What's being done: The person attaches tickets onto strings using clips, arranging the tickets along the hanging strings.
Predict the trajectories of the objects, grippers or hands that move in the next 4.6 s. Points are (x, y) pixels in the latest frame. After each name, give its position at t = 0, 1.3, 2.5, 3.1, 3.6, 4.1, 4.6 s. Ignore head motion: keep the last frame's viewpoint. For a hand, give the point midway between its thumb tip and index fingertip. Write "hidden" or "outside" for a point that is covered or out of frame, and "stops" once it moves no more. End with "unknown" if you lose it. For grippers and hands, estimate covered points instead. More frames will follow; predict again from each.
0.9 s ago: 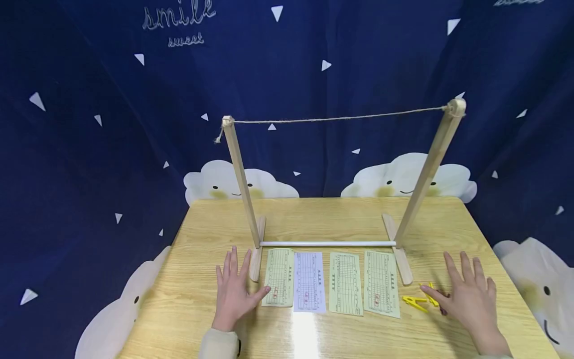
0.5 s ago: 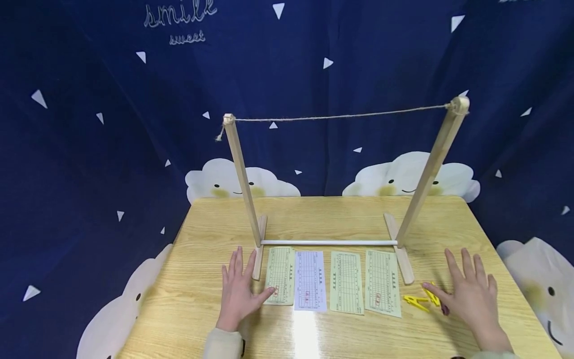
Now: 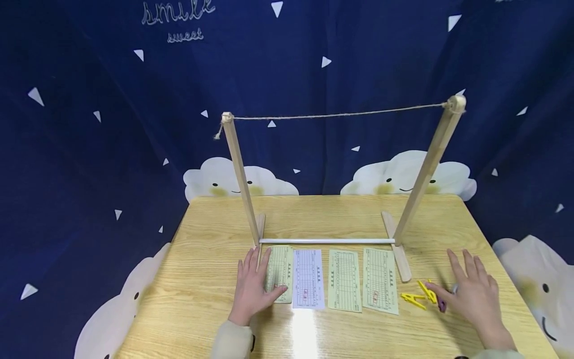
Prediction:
left hand: (280, 267) (323, 259) (364, 261) (371, 257) (372, 256) (373, 257) (369, 260)
right hand: (441, 265) (452, 280) (460, 288) (469, 282) (459, 284) stops

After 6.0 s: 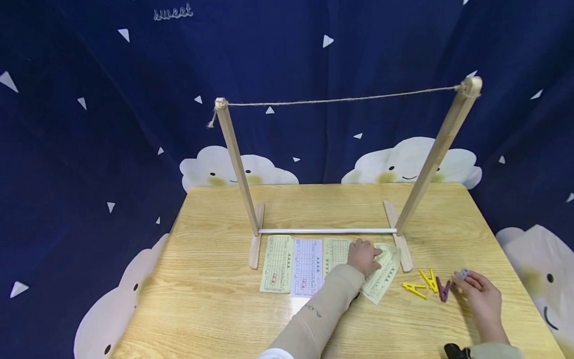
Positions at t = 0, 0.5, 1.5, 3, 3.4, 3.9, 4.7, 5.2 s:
pale green paper ticket with red stamp: (381, 273) (382, 263) (376, 248) (353, 245) (342, 241) (326, 235) (308, 224) (301, 213)
gray plastic clip: (462, 274) (463, 276) (452, 270) (441, 249) (431, 236) (411, 223) (387, 209) (381, 196)
left hand: (385, 259) (378, 243) (376, 239) (350, 234) (338, 231) (324, 226) (304, 218) (295, 206)
right hand: (459, 272) (461, 273) (456, 259) (443, 242) (433, 231) (413, 219) (387, 205) (382, 189)

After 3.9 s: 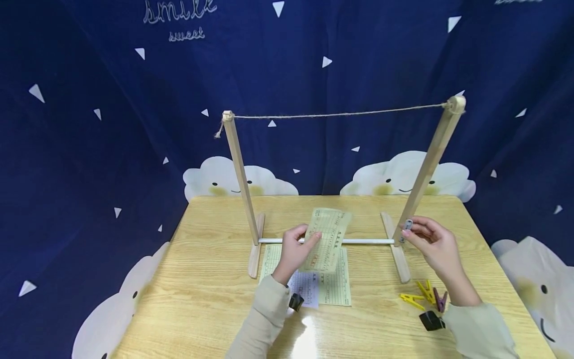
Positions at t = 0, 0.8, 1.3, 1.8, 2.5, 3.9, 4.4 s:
pale green paper ticket with red stamp: (325, 240) (307, 229) (300, 218) (291, 208) (276, 186) (263, 163) (264, 162)
gray plastic clip: (405, 230) (383, 216) (376, 203) (367, 186) (356, 162) (289, 101) (269, 98)
left hand: (323, 233) (303, 224) (295, 212) (283, 204) (268, 181) (255, 156) (255, 156)
right hand: (408, 226) (383, 212) (377, 196) (368, 179) (357, 154) (287, 94) (267, 89)

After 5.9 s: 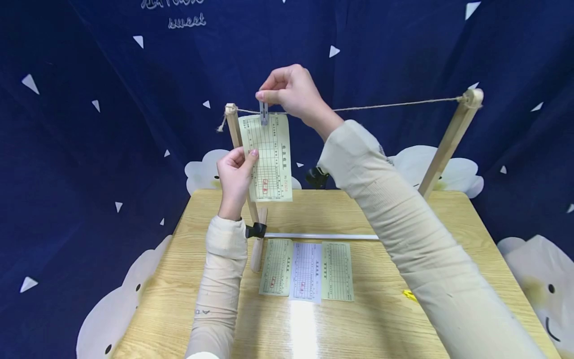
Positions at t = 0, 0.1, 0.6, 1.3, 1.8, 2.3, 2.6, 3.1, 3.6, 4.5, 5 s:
left hand: (259, 149) (259, 149) (260, 150) (258, 164) (256, 183) (259, 191) (264, 197) (278, 210) (288, 222) (300, 241) (308, 248)
right hand: (262, 96) (261, 97) (262, 101) (273, 99) (298, 124) (316, 155) (330, 169) (345, 188) (354, 204) (374, 229) (387, 245)

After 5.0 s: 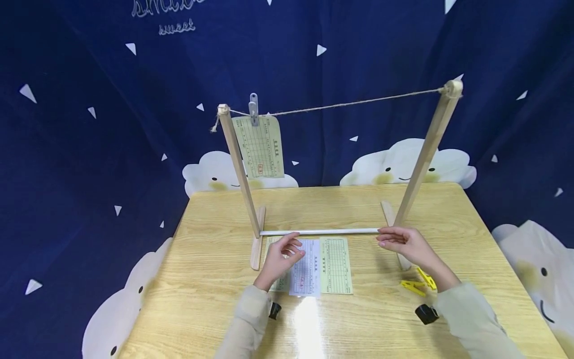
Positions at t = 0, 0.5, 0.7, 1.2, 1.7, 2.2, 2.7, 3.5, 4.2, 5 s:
yellow plastic clip: (427, 279) (427, 279) (427, 279) (427, 279) (427, 279) (427, 279) (425, 274) (426, 270) stops
left hand: (304, 243) (310, 249) (312, 249) (318, 249) (322, 248) (324, 243) (324, 240) (328, 243) stops
right hand: (381, 236) (393, 246) (399, 248) (418, 255) (434, 259) (427, 267) (425, 271) (425, 269) (426, 268) (426, 263)

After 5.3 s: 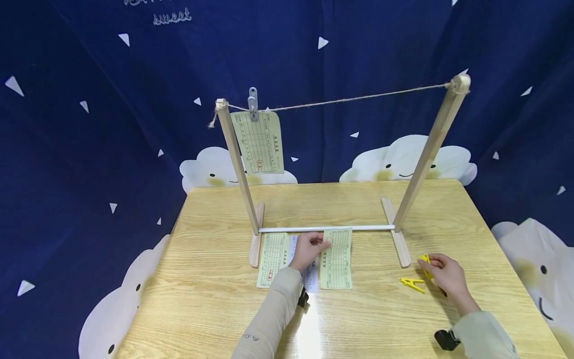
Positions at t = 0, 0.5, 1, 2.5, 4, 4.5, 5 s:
pale green paper ticket: (336, 259) (335, 257) (334, 254) (333, 237) (329, 217) (326, 207) (324, 193)
yellow plastic clip: (426, 264) (424, 261) (422, 256) (418, 233) (399, 192) (395, 177) (386, 161)
left hand: (331, 241) (330, 242) (331, 241) (326, 228) (317, 207) (312, 196) (308, 182)
right hand: (425, 257) (424, 251) (423, 246) (417, 226) (397, 186) (394, 172) (387, 157)

